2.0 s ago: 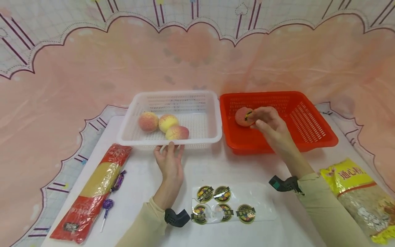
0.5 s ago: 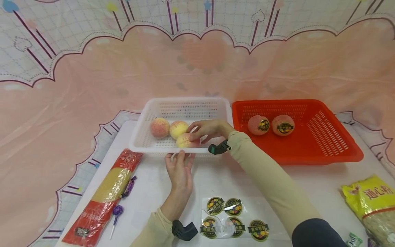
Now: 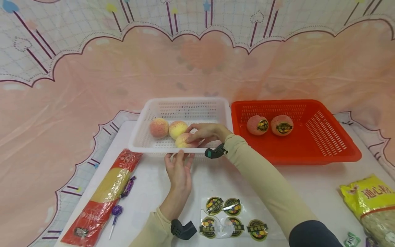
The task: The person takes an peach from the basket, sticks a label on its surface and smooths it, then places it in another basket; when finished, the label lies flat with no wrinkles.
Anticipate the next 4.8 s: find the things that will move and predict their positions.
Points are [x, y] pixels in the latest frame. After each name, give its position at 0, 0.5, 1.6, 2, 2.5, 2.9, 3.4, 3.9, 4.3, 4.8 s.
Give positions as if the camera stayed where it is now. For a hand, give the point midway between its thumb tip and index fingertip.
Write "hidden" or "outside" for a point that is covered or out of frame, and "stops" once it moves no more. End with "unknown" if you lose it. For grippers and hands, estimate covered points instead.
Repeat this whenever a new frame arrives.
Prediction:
pink and yellow peach: [186, 141] [188, 136] [232, 162] [233, 179] [234, 179] [232, 175] stops
left hand: [175, 149] [175, 149] [176, 148] [176, 149] [177, 148] [195, 161] [207, 175] [209, 176] stops
right hand: [182, 138] [184, 131] [229, 160] [226, 179] [227, 176] [230, 173] [243, 191] [235, 206] [233, 203] [231, 205]

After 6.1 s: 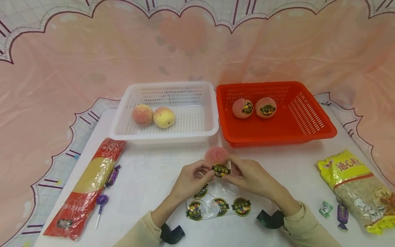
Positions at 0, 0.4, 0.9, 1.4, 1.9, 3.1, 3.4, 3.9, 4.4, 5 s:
pink and yellow peach: [217, 158] [217, 158] [218, 159] [217, 160] [215, 161] [215, 163] [215, 164] [214, 165] [221, 149] [256, 94]
round black and gold sticker: [220, 170] [226, 167] [225, 165] [221, 165] [216, 169] [217, 172] [219, 173] [221, 175] [228, 161] [263, 101]
left hand: [210, 172] [216, 173] [211, 168] [212, 157] [213, 161] [213, 165] [214, 165] [214, 163] [218, 145] [253, 87]
right hand: [220, 173] [228, 169] [226, 166] [223, 166] [221, 164] [220, 163] [227, 157] [281, 141] [296, 135] [297, 135]

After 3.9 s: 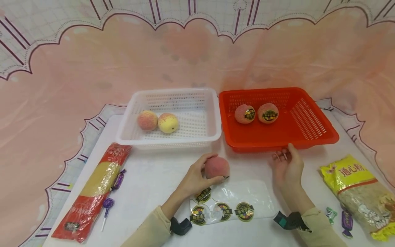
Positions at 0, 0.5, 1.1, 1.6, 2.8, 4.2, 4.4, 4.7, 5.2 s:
pink and yellow peach: [217, 169] [223, 153] [258, 99] [286, 107] [297, 128] [295, 130] stops
round black and gold sticker: [223, 179] [230, 164] [266, 105] [292, 112] [299, 134] stops
left hand: [217, 167] [220, 149] [254, 93] [284, 101] [294, 124] [231, 140] [214, 152] [192, 153] [163, 143]
right hand: [283, 146] [298, 139] [299, 139] [298, 140] [297, 139] [298, 139] [297, 139] [295, 140] [299, 146]

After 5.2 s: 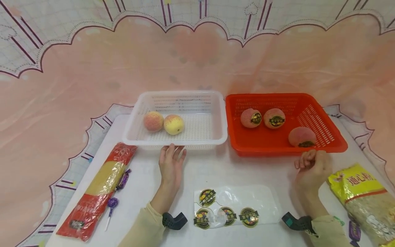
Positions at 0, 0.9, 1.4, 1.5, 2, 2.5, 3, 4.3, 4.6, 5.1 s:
yellow and pink peach: [174, 125] [174, 125] [174, 125] [174, 125] [181, 126] [180, 126] [184, 119] [234, 158] [232, 166] [234, 162]
round black and gold sticker: [207, 198] [207, 198] [207, 198] [207, 198] [207, 198] [207, 198] [207, 198] [207, 198] [207, 198] [213, 192]
left hand: [169, 145] [168, 139] [172, 143] [172, 143] [175, 142] [177, 145] [178, 146] [187, 152] [206, 175] [211, 186]
right hand: [307, 153] [204, 111] [193, 107] [191, 108] [178, 117] [175, 122] [180, 115] [232, 157] [230, 163] [231, 162]

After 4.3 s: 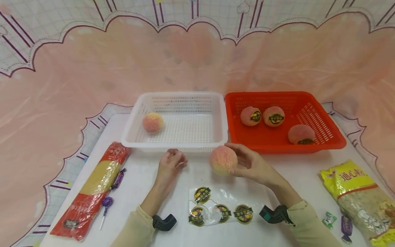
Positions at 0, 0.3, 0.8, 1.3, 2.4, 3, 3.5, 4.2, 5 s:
yellow and pink peach: [223, 160] [223, 168] [225, 165] [225, 163] [230, 162] [228, 162] stops
round black and gold sticker: [202, 195] [202, 195] [202, 195] [198, 185] [233, 168] [229, 168] [227, 168] stops
left hand: [178, 154] [198, 177] [202, 189] [200, 184] [230, 162] [221, 161] [221, 160] [220, 159] [217, 162]
right hand: [223, 159] [222, 165] [223, 164] [223, 163] [234, 169] [233, 169] [229, 168] [228, 167] [231, 169]

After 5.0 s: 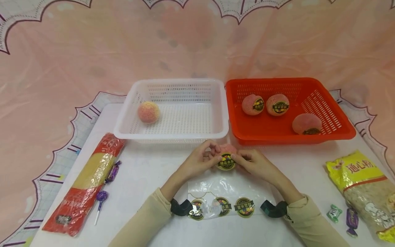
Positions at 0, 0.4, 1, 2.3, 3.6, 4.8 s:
right hand: [231, 162] [233, 165] [229, 163] [230, 168] [230, 171] [253, 149]

